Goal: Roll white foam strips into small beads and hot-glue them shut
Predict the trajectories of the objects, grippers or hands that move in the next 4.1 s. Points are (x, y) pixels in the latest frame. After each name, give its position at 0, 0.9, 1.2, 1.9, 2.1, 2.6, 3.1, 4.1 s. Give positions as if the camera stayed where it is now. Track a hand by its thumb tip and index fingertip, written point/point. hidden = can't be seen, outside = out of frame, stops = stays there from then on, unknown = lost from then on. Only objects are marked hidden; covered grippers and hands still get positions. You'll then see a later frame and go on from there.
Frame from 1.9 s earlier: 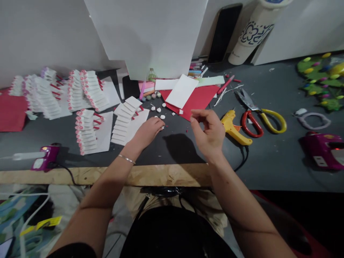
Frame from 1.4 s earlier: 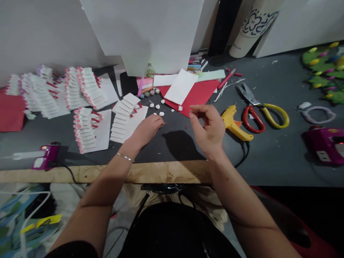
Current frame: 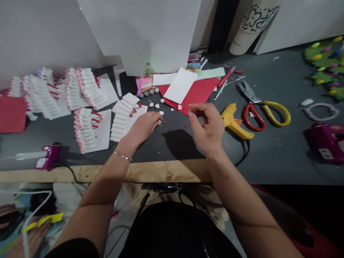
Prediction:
small white foam bead: (160, 123) (168, 127) (167, 128) (159, 114) stops
left hand: (158, 122)/(160, 124) (166, 126)/(166, 123) (166, 129)/(166, 125) (149, 111)/(152, 109) (153, 115)/(152, 121) (159, 117)/(159, 120) (158, 121)/(157, 129) (160, 121)/(158, 130)
right hand: (191, 113)/(187, 110) (168, 130)/(167, 125) (168, 131)/(166, 126) (179, 120)/(177, 123) (174, 124)/(177, 133) (168, 127)/(172, 135) (170, 126)/(166, 121) (177, 102)/(177, 104)

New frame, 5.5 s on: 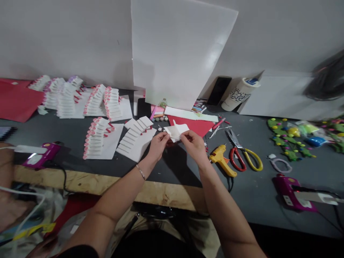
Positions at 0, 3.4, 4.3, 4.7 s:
white foam sheet: (177, 133) (171, 134) (169, 134) (172, 137)
scissors with red and yellow handles: (241, 150) hidden (191, 188) (191, 185)
left hand: (173, 134)/(171, 137) (165, 131)/(170, 131) (164, 130)/(168, 130) (168, 132)/(173, 133)

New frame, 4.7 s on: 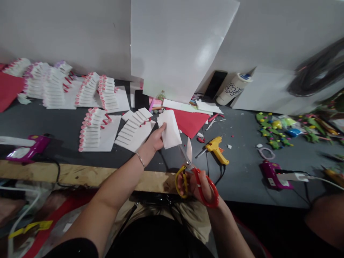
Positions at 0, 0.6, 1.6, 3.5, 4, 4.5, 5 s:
white foam sheet: (170, 129) (176, 130) (176, 131) hidden (183, 142) (183, 142) (183, 146)
scissors with red and yellow handles: (192, 171) (195, 172) (193, 176) (194, 174) (196, 168) (194, 168) (198, 164)
left hand: (166, 123)/(171, 125) (178, 137)/(178, 132) (178, 138)/(179, 133) unknown
right hand: (200, 170)/(183, 172) (203, 170)/(186, 165) (200, 172)/(190, 180) (199, 169)/(189, 177) (203, 164)/(193, 152) (201, 160)/(193, 152) (203, 162)/(199, 148)

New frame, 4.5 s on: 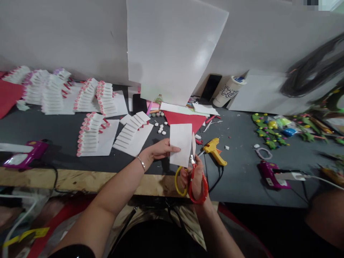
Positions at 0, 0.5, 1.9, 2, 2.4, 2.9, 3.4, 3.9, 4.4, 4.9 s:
white foam sheet: (181, 144) (181, 148) (174, 135) (173, 133) (173, 131) (176, 134) (179, 137) (171, 147) (174, 151) (174, 149)
scissors with red and yellow handles: (192, 170) (195, 166) (237, 146) (239, 149) (230, 144) (236, 146) stops
left hand: (181, 152)/(183, 147) (180, 156)/(183, 153) (176, 140)/(176, 137) (176, 141)/(176, 137) (175, 136)/(175, 132) (175, 134)/(176, 132) (168, 131)/(165, 128) (165, 150)/(162, 143) (170, 158)/(164, 148) (166, 151)/(165, 150)
right hand: (198, 162)/(191, 154) (200, 164)/(197, 150) (228, 147)/(234, 144) (229, 147)/(236, 143) (227, 149)/(232, 142) (188, 137)/(187, 140) (187, 143)/(188, 139) (180, 153)/(180, 138) (180, 156)/(177, 148) (181, 153)/(178, 151)

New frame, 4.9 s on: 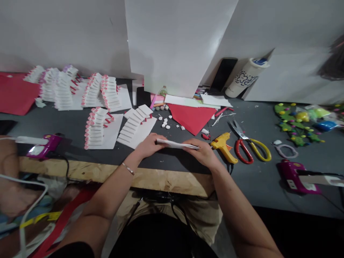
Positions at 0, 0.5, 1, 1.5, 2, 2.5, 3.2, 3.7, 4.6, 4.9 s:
white foam sheet: (177, 144) (178, 142) (177, 143) (180, 142) (179, 144) (178, 144) (180, 146) (181, 147) (181, 145) (184, 124)
left hand: (168, 146)/(168, 145) (170, 144)/(168, 141) (170, 145)/(170, 140) (173, 146)/(171, 139) (170, 146)/(169, 143) (169, 144)/(169, 142) (165, 146)/(169, 145) (162, 148)/(164, 149) (162, 142)/(163, 144) (174, 137)/(178, 139)
right hand: (184, 148)/(181, 146) (186, 144)/(185, 146) (187, 142)/(185, 143) (189, 140)/(187, 140) (187, 145)/(184, 142) (189, 145)/(187, 144) (195, 142)/(192, 140) (199, 147)/(199, 147) (198, 141)/(196, 146) (200, 138)/(195, 139)

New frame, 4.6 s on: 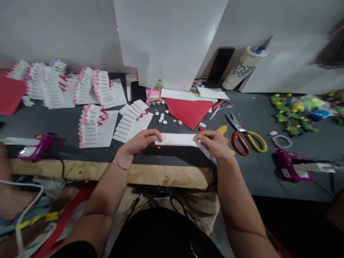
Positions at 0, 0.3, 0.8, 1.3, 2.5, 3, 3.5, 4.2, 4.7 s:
white foam sheet: (178, 140) (180, 119) (170, 118) (191, 139) (159, 118) (159, 116) (158, 115) (163, 117) (164, 118)
scissors with red and yellow handles: (245, 133) (245, 133) (245, 133) (245, 133) (239, 134) (267, 137) (180, 174) (176, 167) (175, 164)
left hand: (159, 137)/(160, 140) (171, 132)/(174, 134) (177, 118)/(180, 116) (192, 145)/(190, 146) (161, 118)/(163, 115) (163, 115)/(163, 116) (162, 114)/(159, 119) (167, 118)/(172, 119) (168, 118)/(172, 118)
right hand: (195, 136)/(193, 140) (197, 132)/(192, 134) (188, 137)/(182, 138) (196, 127)/(186, 128) (239, 142)/(240, 137) (254, 138)/(258, 131) (187, 170)/(179, 171) (183, 156)/(172, 155) (179, 156)/(169, 154)

